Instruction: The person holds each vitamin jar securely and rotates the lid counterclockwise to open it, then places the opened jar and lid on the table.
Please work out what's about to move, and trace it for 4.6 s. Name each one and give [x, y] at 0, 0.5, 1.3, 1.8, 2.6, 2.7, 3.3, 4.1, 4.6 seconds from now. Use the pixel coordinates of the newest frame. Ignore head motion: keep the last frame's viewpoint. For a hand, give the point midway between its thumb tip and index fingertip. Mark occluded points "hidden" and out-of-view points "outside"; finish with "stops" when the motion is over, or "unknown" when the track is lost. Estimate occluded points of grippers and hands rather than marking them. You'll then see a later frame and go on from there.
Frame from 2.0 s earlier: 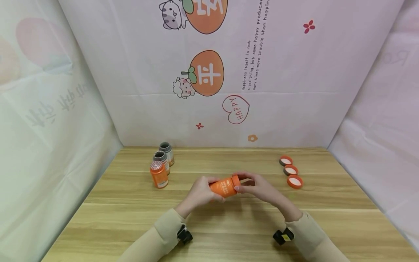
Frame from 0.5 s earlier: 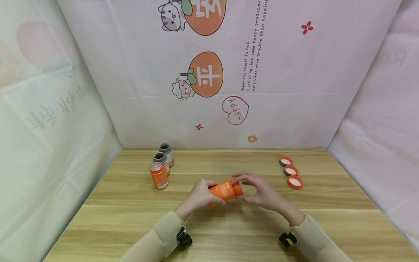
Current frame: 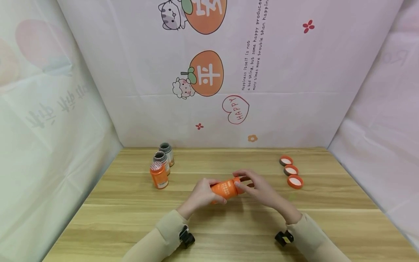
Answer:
right hand: [238, 180] [239, 180] [239, 182] [240, 186] [241, 190] [240, 188] [240, 180] [240, 183] [241, 186]

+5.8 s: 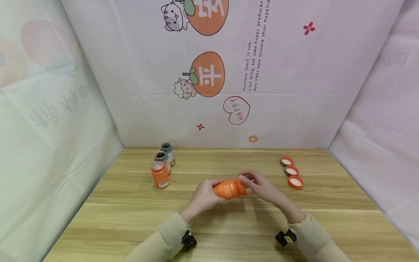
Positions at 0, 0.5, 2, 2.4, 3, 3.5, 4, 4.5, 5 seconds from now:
orange vitamin jar: [227, 189] [228, 189] [227, 189] [228, 191] [228, 191] [227, 186] [219, 180] [210, 178] [201, 176]
orange jar lid: [242, 188] [243, 188] [242, 188] [243, 190] [243, 187] [247, 181] [254, 178] [261, 177] [266, 180]
left hand: [232, 193] [232, 192] [232, 192] [232, 194] [232, 194] [231, 191] [223, 185] [216, 183] [207, 181]
right hand: [244, 177] [244, 180] [244, 178] [243, 184] [245, 187] [249, 181] [256, 178] [264, 177] [268, 179]

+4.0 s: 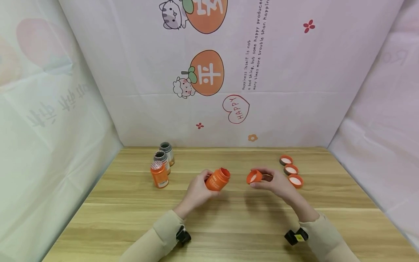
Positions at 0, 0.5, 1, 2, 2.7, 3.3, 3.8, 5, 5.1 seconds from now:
orange vitamin jar: [218, 180] [210, 178] [201, 176] [186, 180] [178, 184] [171, 186] [166, 188] [154, 186] [154, 187]
orange jar lid: [254, 177] [261, 177] [266, 179] [281, 186] [290, 190] [297, 193] [300, 194] stops
left hand: [223, 185] [215, 182] [206, 180] [193, 181] [185, 184] [177, 187] [171, 189] [161, 191] [160, 191]
right hand: [256, 177] [263, 176] [267, 178] [282, 186] [291, 189] [299, 194] [303, 195] [306, 195] [306, 194]

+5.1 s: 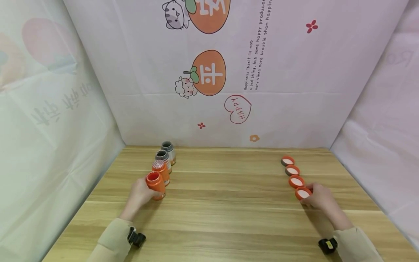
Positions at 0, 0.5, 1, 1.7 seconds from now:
left hand: [162, 190] [160, 189] [157, 200] unknown
right hand: [308, 195] [309, 196] [313, 204] unknown

